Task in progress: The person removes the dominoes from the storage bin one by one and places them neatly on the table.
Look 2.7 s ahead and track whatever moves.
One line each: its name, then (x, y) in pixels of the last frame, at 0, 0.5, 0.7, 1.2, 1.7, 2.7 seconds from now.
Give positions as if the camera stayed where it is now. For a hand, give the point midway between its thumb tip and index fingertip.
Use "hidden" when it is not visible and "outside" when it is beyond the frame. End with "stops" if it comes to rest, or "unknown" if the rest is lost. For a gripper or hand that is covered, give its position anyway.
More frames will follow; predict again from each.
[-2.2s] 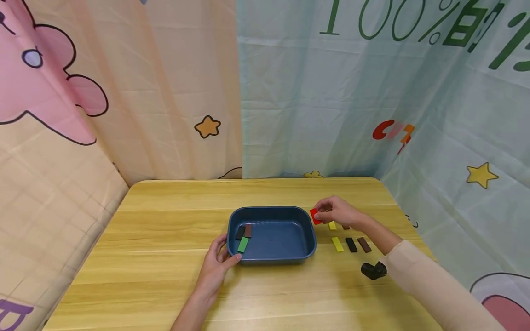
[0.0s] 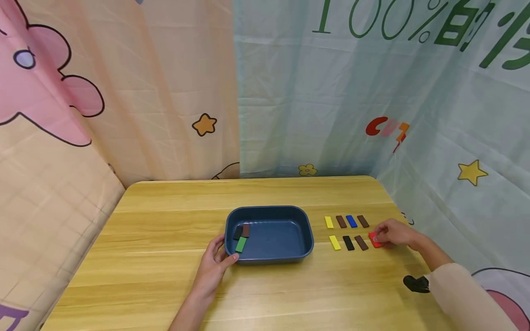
right hand: (374, 240) (376, 241) (376, 241) (371, 232) (359, 227) (325, 217)

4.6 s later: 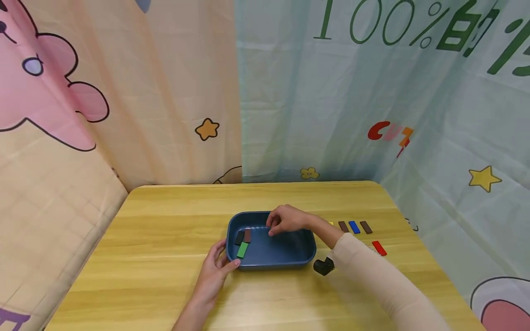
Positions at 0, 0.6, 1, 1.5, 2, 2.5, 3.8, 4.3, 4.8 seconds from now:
green domino: (243, 249) (243, 249) (243, 249) (240, 253) (239, 249) (246, 234) (295, 223) (313, 227) (332, 244)
right hand: (266, 232) (248, 239) (239, 247) (237, 253) (238, 251) (246, 236) (296, 226) (313, 229) (331, 245)

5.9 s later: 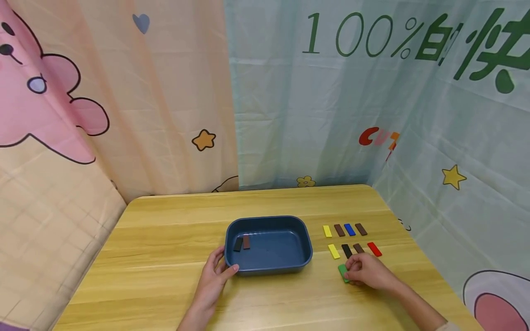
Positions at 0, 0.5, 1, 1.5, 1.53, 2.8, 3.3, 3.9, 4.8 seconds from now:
right hand: (344, 277) (345, 277) (339, 262) (311, 237) (309, 236) (268, 229) (254, 232) (245, 238) (251, 245)

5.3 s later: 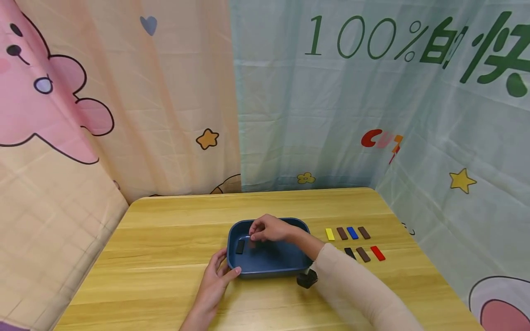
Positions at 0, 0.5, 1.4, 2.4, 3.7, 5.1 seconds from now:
brown domino: (253, 243) (262, 240) (285, 235) (318, 230) (360, 275) (359, 273)
right hand: (248, 240) (256, 237) (279, 232) (312, 228) (355, 271) (346, 256)

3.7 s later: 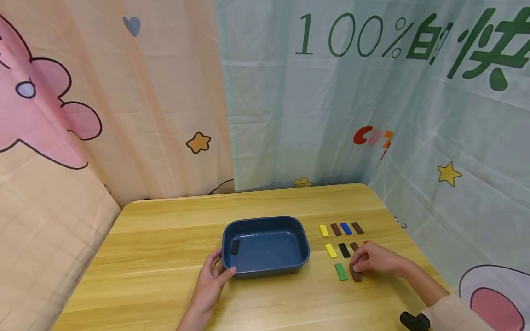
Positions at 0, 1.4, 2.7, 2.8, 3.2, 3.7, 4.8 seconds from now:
right hand: (351, 270) (342, 255) (301, 239) (296, 238) (288, 231) (268, 233) (234, 245)

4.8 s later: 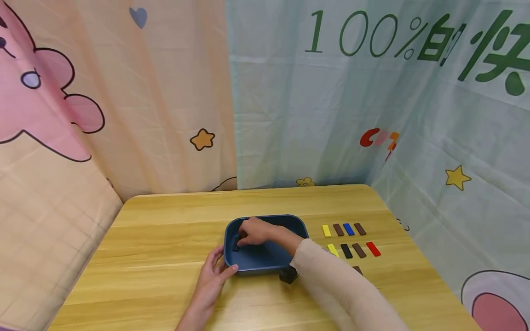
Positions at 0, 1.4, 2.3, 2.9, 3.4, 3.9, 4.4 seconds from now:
black domino: (236, 244) (242, 236) (265, 229) (278, 228) (290, 227) (303, 228) (315, 233)
right hand: (236, 244) (239, 239) (260, 231) (273, 230) (285, 228) (301, 228) (312, 233)

